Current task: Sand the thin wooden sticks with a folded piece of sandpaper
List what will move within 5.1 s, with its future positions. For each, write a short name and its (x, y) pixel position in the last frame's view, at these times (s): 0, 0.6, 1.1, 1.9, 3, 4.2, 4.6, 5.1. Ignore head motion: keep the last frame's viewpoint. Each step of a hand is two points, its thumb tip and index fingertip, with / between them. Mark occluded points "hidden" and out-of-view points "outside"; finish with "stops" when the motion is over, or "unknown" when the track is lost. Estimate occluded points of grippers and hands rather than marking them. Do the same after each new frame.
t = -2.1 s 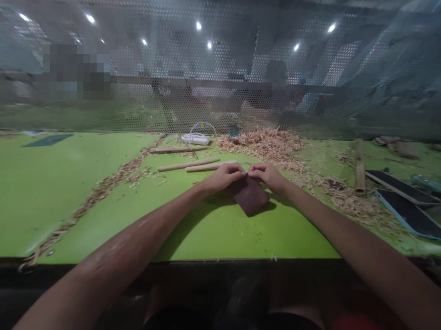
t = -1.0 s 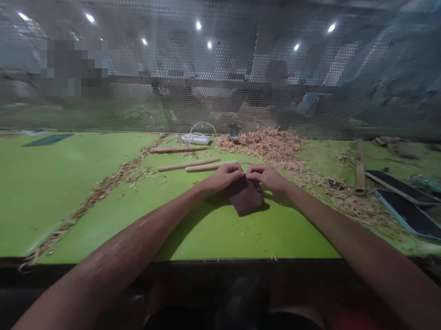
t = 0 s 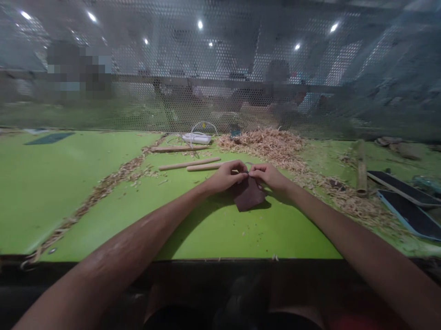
dark maroon sandpaper piece: (249, 194) (248, 188) (250, 187) (250, 186) (248, 191) (257, 187) (258, 189) (260, 190)
left hand: (251, 175)/(246, 175) (247, 166)/(243, 172) (246, 169)/(244, 164) (248, 169)/(245, 168) (245, 170)/(240, 172) (241, 176)/(241, 178) (243, 175)/(242, 179) (246, 177)/(242, 180)
right hand: (245, 174)/(252, 179) (246, 176)/(247, 174) (245, 173)/(248, 169) (245, 172)/(248, 171) (244, 176)/(245, 179) (249, 174)/(247, 173) (249, 176)/(249, 175) (250, 177)/(250, 177)

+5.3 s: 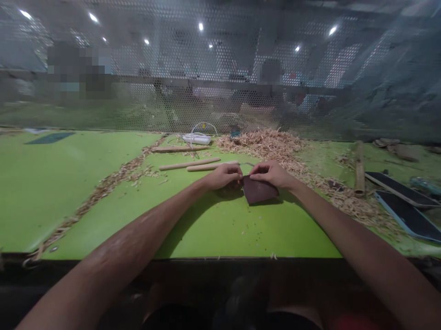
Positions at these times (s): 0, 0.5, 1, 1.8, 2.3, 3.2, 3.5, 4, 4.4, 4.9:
dark maroon sandpaper piece: (259, 190) (264, 185) (253, 183) (250, 186) (250, 186) (251, 186) (252, 187) (245, 177) (240, 163) (242, 158)
left hand: (244, 177)/(241, 180) (239, 169)/(233, 172) (242, 172)/(234, 169) (248, 169)/(245, 168) (248, 169)/(245, 173) (245, 181)/(245, 176) (246, 189)/(249, 173) (242, 170)/(243, 161) (243, 163)/(239, 154) (247, 171)/(244, 172)
right hand: (249, 178)/(249, 178) (254, 174)/(255, 173) (252, 169)/(250, 167) (245, 171)/(244, 170) (245, 169)/(248, 171) (276, 152)/(276, 156) (258, 171)/(259, 173) (255, 180)/(260, 183) (248, 174)/(254, 178) (247, 175)/(252, 180)

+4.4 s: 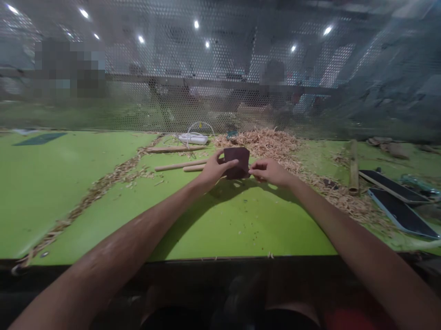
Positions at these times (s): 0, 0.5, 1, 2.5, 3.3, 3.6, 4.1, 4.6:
left hand: (240, 163)/(235, 153) (244, 171)/(241, 171) (246, 174)/(242, 174) (247, 180)/(244, 177) (248, 183)/(244, 179) (249, 183)/(245, 179) (247, 182)/(245, 175) (245, 178)/(243, 173)

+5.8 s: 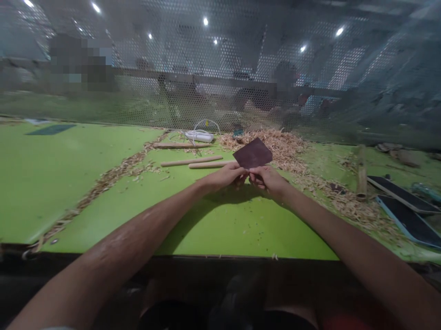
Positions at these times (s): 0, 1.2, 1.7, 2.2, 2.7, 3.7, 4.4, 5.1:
dark maroon sandpaper piece: (253, 154) (253, 155) (246, 156) (248, 165) (260, 163) (255, 166) stops
left hand: (250, 171)/(242, 181) (252, 174)/(249, 179) (247, 162)/(242, 173) (241, 162)/(235, 161) (251, 167)/(249, 168) (248, 168)/(247, 171) (253, 173)/(251, 177) (251, 172)/(248, 179)

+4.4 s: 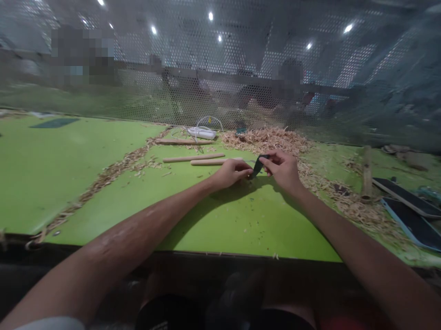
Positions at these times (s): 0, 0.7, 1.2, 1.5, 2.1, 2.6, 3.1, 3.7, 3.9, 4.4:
left hand: (255, 172)/(254, 175) (254, 171)/(250, 178) (254, 169)/(250, 175) (255, 170)/(251, 175) (253, 172)/(250, 174) (250, 172)/(248, 176) (251, 166)/(247, 171) (252, 162)/(250, 168) (248, 163)/(247, 169) (252, 165)/(249, 169)
right hand: (256, 157)/(262, 159) (257, 156)/(262, 159) (259, 155)/(263, 158) (258, 156)/(262, 158) (260, 154)/(265, 156) (263, 154)/(260, 148) (255, 166)/(247, 164) (256, 164)/(250, 161) (259, 160)/(253, 156) (254, 162)/(251, 167)

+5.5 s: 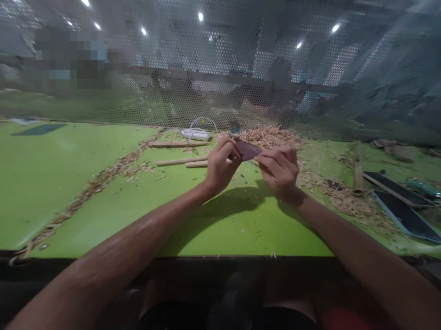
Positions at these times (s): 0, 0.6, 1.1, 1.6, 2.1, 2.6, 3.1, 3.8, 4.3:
dark maroon sandpaper piece: (248, 151) (253, 162) (252, 166) (249, 169) (250, 169) (251, 167) (248, 170) stops
left hand: (238, 153)/(236, 160) (248, 160)/(242, 165) (246, 164)/(243, 167) (242, 162)/(242, 167) (245, 164)/(242, 166) (246, 165)/(245, 165) (242, 165)/(243, 168) (242, 169)/(243, 170) (242, 169)/(242, 170)
right hand: (257, 159)/(249, 161) (253, 159)/(247, 160) (251, 159)/(248, 167) (249, 162)/(245, 166) (250, 161)/(249, 168) (252, 160)/(250, 165) (248, 163)/(245, 168) (249, 166)/(246, 170) (250, 166)/(248, 170)

